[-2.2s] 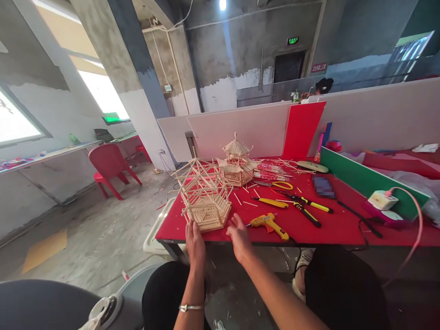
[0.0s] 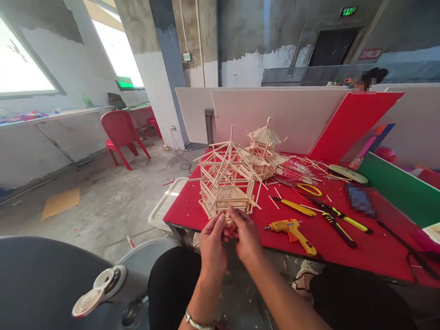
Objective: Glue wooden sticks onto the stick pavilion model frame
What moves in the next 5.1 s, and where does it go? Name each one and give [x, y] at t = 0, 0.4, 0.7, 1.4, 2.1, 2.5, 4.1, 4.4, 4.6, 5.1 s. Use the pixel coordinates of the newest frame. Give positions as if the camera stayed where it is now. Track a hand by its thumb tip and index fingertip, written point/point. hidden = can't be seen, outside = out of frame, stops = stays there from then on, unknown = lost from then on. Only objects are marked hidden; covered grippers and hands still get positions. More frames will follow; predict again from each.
short wooden stick: [228, 216] [228, 211] [301, 199] hidden hidden hidden hidden hidden hidden hidden
chopsticks in red and clear wrappers: hidden hidden hidden hidden [322, 165] [313, 199] [287, 225] [276, 210] [364, 169] [272, 244]
left hand: [224, 217]/[224, 214] [229, 212]/[229, 214] [252, 223]/[254, 224] [311, 183]/[297, 179] [319, 185]/[312, 189] [319, 182]/[310, 181] [295, 280]/[294, 296] [288, 271]/[291, 286] unknown
right hand: [231, 206]/[230, 215] [232, 208]/[231, 216] [292, 199]/[285, 200] [312, 175]/[315, 172] [326, 166]/[328, 173] [354, 242]/[347, 258] [291, 242]/[278, 245] [290, 235]/[275, 239] [329, 197]/[312, 209] [272, 263]/[272, 277]

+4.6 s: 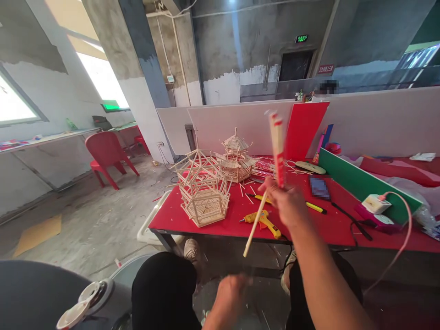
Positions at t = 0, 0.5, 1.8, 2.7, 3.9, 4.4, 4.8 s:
chopsticks in red and clear wrappers: [278, 160] [232, 228] [238, 242] [272, 222] hidden hidden hidden
long wooden stick: hidden hidden hidden [226, 234] hidden [194, 231] [193, 227]
right hand: [261, 183]/[256, 195] [232, 242]/[235, 255] [242, 219]/[233, 222] [258, 194]/[255, 207] [220, 205]/[216, 206] [215, 226]/[212, 223] [222, 207]/[221, 213]

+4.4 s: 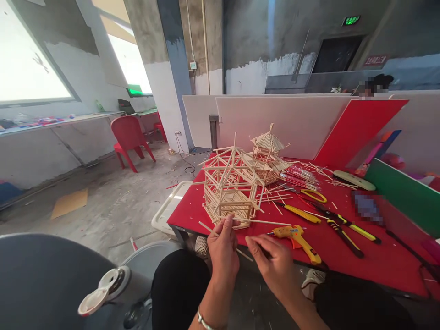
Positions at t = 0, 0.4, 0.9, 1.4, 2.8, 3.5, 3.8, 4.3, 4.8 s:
long wooden stick: [256, 221] [252, 214] [252, 212] [252, 209] [252, 221] [273, 238] stops
long wooden stick: [225, 241] [223, 235] [222, 233] [222, 232] [224, 251] [254, 242] [251, 242] [248, 242] [247, 243]
left hand: [232, 217]/[233, 217] [230, 212]/[231, 216] [228, 210]/[231, 215] [229, 210]/[230, 213] [233, 228]/[236, 233] [279, 247]/[279, 238] [276, 246]/[275, 237] [275, 245]/[273, 240] [273, 245]/[271, 248]
right hand: [252, 240]/[246, 235] [258, 217]/[254, 223] [257, 214]/[253, 224] [258, 211]/[255, 216] [263, 220]/[258, 223] [273, 244]/[268, 252] [273, 246]/[269, 255] [279, 243]/[270, 243] [286, 234]/[275, 237]

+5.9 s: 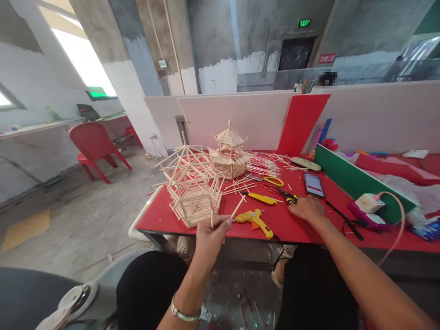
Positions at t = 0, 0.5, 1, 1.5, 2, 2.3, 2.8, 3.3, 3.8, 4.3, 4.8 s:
yellow and black snips: [291, 199] [255, 233] [237, 234] [239, 233] [241, 232] [242, 232] [245, 230] [248, 231] [247, 230] [249, 229] [263, 228]
long wooden stick: [232, 216] [224, 216] [219, 222] [221, 223] [226, 221] [229, 221] [232, 220] [232, 229] [231, 230] [233, 230] [240, 214]
long wooden stick: [212, 222] [202, 224] [201, 233] [210, 237] [207, 229] [209, 234] [215, 234] [220, 243] [221, 250] [224, 251] [227, 219]
left hand: [233, 218]/[233, 220] [225, 219]/[226, 218] [216, 228]/[218, 236] [219, 229]/[222, 245] [225, 226]/[222, 246] [229, 225]/[226, 239] [232, 222]/[231, 233] [234, 227]/[236, 233] [232, 229]/[235, 234] [234, 228]/[235, 235] [244, 216]/[244, 227]
right hand: [290, 205]/[299, 203] [264, 247]/[251, 225] [247, 251]/[237, 232] [250, 251]/[235, 228] [253, 250]/[236, 227] [254, 250]/[237, 230] [257, 249]/[241, 231] [261, 249]/[242, 228] [260, 249]/[239, 221] [259, 245]/[242, 226] [273, 247]/[258, 235]

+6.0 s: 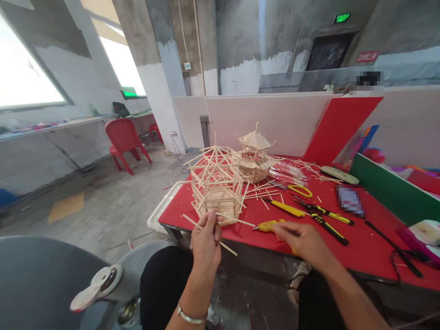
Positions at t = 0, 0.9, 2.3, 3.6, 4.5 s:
long wooden stick: [234, 219] [220, 211] [218, 208] [247, 229] [249, 227]
long wooden stick: [210, 235] [199, 231] [199, 229] hidden [231, 236]
left hand: [215, 212]/[217, 211] [207, 210]/[207, 212] [206, 209]/[207, 211] unknown
right hand: [275, 229]/[270, 228] [229, 208]/[227, 207] [228, 205]/[225, 208] [259, 229]/[252, 234] [328, 223]/[335, 218]

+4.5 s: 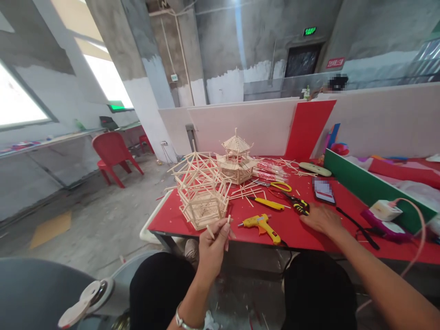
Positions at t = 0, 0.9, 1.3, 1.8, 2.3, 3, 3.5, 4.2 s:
yellow and black snips: [299, 205] [248, 228] [235, 235] [240, 227] [232, 229] [223, 234] [224, 245] [224, 269]
long wooden stick: [228, 223] [205, 232] [205, 232] [212, 225] [206, 225] [203, 227] [201, 233] [202, 257]
long wooden stick: [211, 233] [195, 247] [199, 242] [204, 241] [196, 238] [192, 245] [193, 261] [194, 283]
left hand: [228, 226]/[231, 221] [205, 231]/[210, 236] [206, 229]/[211, 241] [210, 227]/[215, 237] [210, 226]/[215, 231] [206, 228]/[211, 231] [203, 237]/[209, 238] [204, 261]/[210, 263]
right hand: [304, 214]/[312, 210] [254, 242]/[246, 223] [255, 241]/[245, 222] [256, 239]/[247, 219] [247, 244]/[238, 215] [235, 252]/[230, 222] [232, 267]/[224, 233] [235, 293]/[226, 253]

